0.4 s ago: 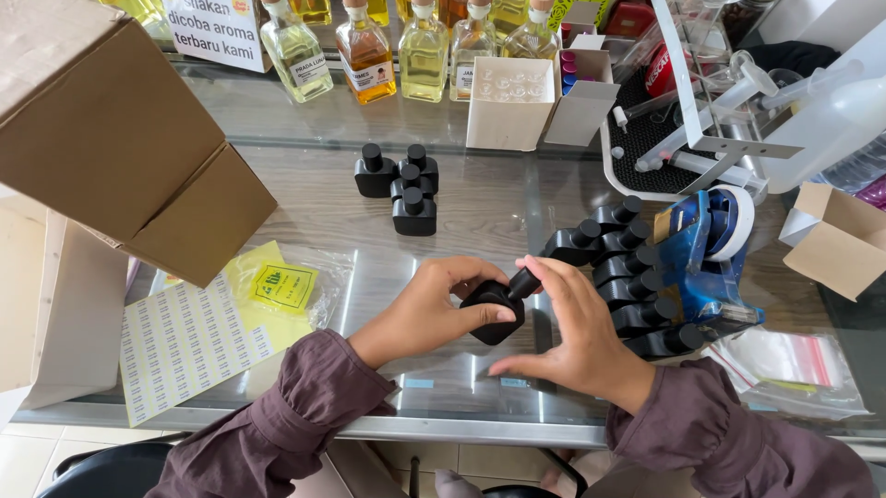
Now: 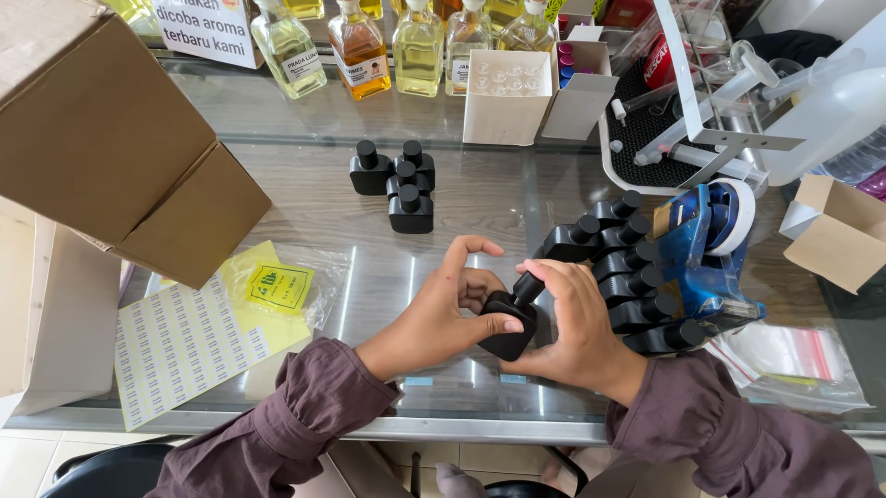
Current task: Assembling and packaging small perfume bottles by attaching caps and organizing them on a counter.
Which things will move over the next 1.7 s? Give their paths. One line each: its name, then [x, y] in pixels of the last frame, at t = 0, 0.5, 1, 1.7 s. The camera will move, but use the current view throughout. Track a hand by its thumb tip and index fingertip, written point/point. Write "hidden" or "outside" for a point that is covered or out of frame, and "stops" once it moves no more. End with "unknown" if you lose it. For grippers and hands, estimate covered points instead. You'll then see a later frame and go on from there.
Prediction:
small black perfume bottle with cap: [509, 320] [509, 323] [335, 182] [365, 187]
left hand: [513, 322]/[500, 254] [517, 333]/[514, 260] [350, 188]/[330, 163] [369, 195]/[355, 169]
right hand: [483, 339]/[530, 263] [484, 336]/[525, 281] [498, 362]/[522, 286] [507, 351]/[511, 296]

